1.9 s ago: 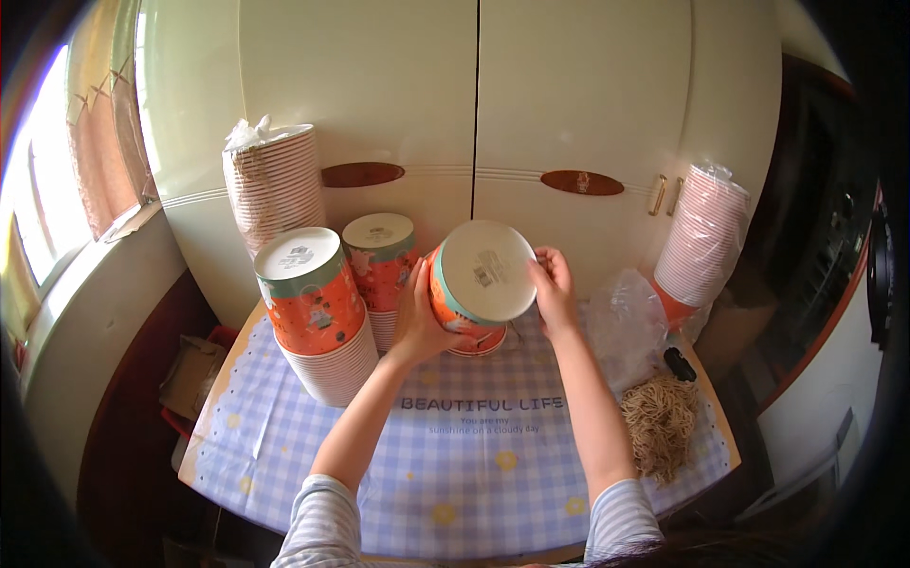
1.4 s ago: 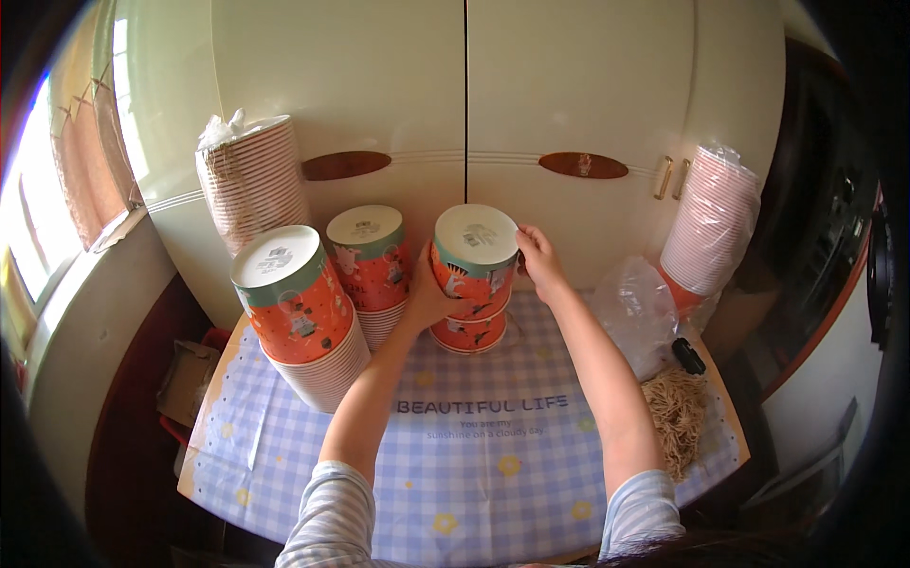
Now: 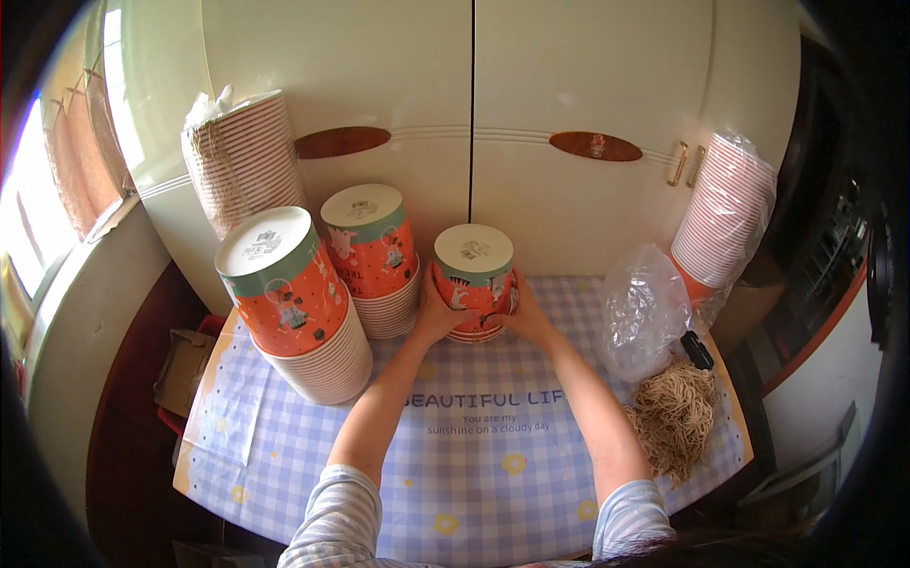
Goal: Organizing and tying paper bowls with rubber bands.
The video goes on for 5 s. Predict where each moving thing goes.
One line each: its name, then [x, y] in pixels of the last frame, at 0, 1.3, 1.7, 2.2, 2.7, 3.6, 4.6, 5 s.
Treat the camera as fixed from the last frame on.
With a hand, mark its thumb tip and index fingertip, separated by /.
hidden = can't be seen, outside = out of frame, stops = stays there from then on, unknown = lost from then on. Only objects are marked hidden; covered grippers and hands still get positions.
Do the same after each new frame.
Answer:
orange paper bucket with green base: [282, 281] [282, 281] [282, 281] [282, 281] [288, 281] [310, 268] [464, 381] [463, 388]
right hand: [489, 321]/[515, 265] [485, 335]/[514, 284] [497, 342]/[523, 301] [471, 426]/[481, 396] [465, 432]/[470, 411] [468, 429]/[479, 401] [477, 448]/[526, 398] [506, 447]/[539, 397]

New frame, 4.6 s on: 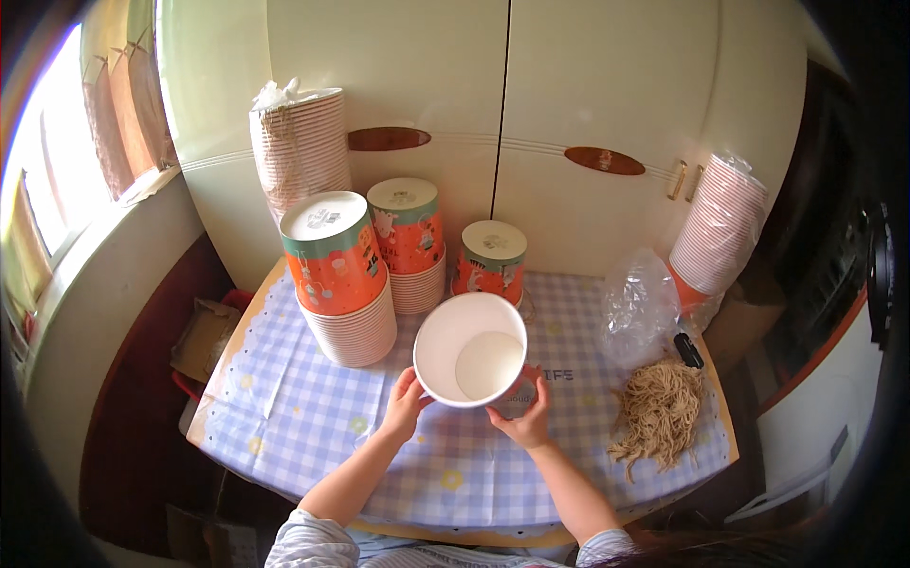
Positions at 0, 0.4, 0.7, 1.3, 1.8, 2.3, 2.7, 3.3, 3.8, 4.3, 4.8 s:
orange paper bucket with green base: [475, 354] [474, 359] [473, 361] [464, 401] [464, 409] [470, 364] [463, 364] [459, 367] [456, 367] stops
left hand: [421, 375]/[428, 366] [400, 365]/[411, 360] [412, 374]/[418, 356] [413, 381]/[421, 363] [409, 386]/[415, 357] [452, 412]/[450, 392] [463, 425]/[462, 405] [469, 433]/[466, 414] [469, 433]/[468, 415] [469, 431]/[469, 414] [460, 423]/[457, 409]
right hand: [482, 414]/[528, 368] [508, 412]/[539, 371] [540, 396]/[532, 356] [511, 422]/[535, 358] [517, 397]/[510, 378] [519, 382]/[519, 372] [482, 416]/[485, 399] [477, 420]/[481, 410] [477, 421]/[481, 411] [477, 420]/[482, 414] [507, 394]/[513, 390]

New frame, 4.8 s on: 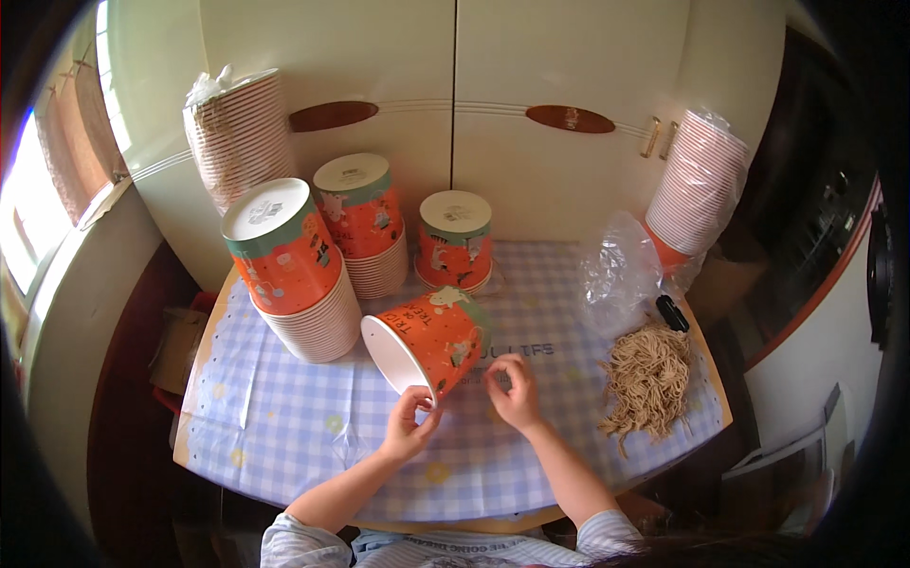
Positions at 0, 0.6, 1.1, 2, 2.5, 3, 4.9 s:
piece of tan string: hidden hidden hidden [490, 367] [477, 387] [452, 404] [456, 404]
right hand: [488, 376]/[494, 372] [592, 359]/[596, 349] [594, 355]/[595, 355] [496, 379]/[497, 371] [482, 400]/[480, 394] [458, 404]/[460, 397] [452, 402]/[462, 393]

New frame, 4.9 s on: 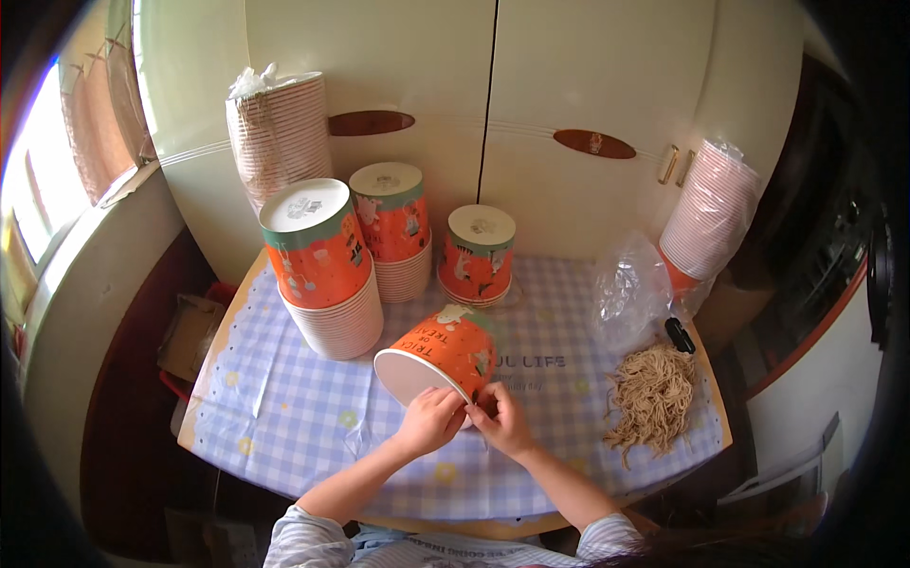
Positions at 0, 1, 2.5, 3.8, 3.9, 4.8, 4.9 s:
piece of tan string: [471, 408] [479, 364] [500, 366] [495, 365] [495, 365] [487, 374] [487, 375]
left hand: [463, 407]/[463, 401] [467, 369]/[467, 367] [489, 374]/[486, 368] [480, 372]/[483, 370] [480, 372]/[483, 369] [476, 377]/[471, 352] [471, 371]/[464, 348]
right hand: [467, 405]/[477, 397] [484, 367]/[479, 363] [514, 372]/[511, 356] [504, 387]/[508, 380] [502, 391]/[506, 383] [489, 379]/[498, 362] [490, 376]/[502, 359]

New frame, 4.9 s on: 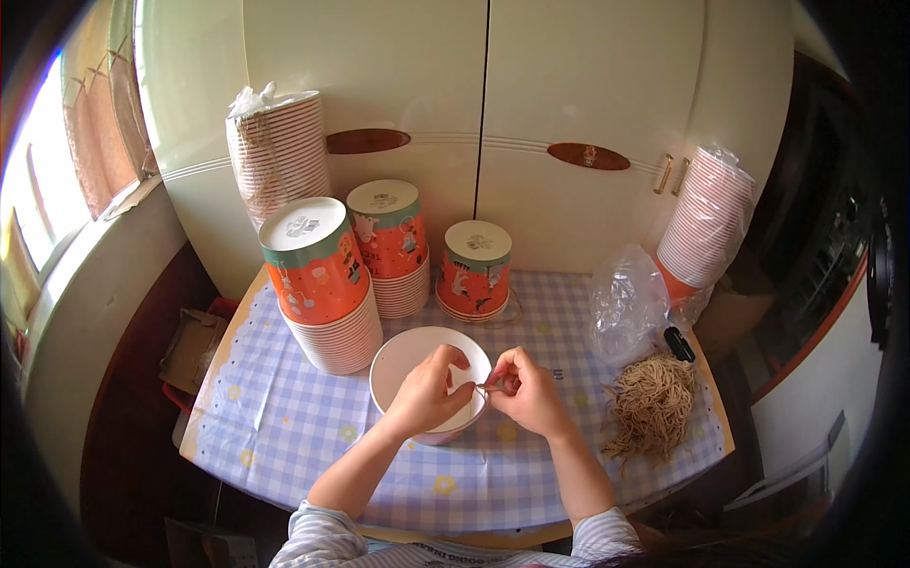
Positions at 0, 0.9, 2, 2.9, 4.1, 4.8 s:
left hand: [468, 384]/[460, 361] [472, 392]/[470, 387] [477, 392]/[477, 386] stops

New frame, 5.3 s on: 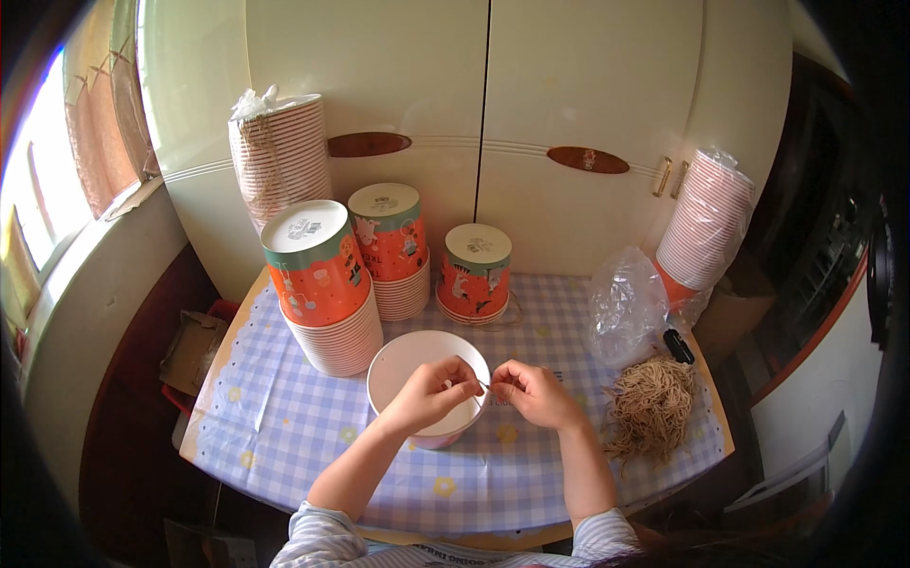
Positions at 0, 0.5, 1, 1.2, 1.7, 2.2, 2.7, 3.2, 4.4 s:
orange paper bucket with green base: [428, 388] [426, 387] [428, 387] [427, 386] [420, 388] [433, 367] [437, 340] stops
piece of tan string: [485, 386] [478, 379] [476, 385] [474, 387] [472, 382] [495, 381] [478, 388] [465, 402] [466, 399]
left hand: [477, 384]/[476, 385] [466, 373]/[461, 372] [456, 370]/[447, 370] [455, 371]/[447, 372] [454, 376]/[443, 376] [463, 409]/[452, 407] [455, 397]/[453, 388] [462, 429]/[467, 428] [475, 438]/[471, 439]
right hand: [495, 385]/[492, 382] [496, 388]/[493, 384] [497, 396]/[495, 390] [495, 402]/[493, 398] [491, 395]/[492, 397] [515, 371]/[516, 376] [497, 395]/[502, 393] [465, 435]/[471, 427] [466, 420]/[469, 421]

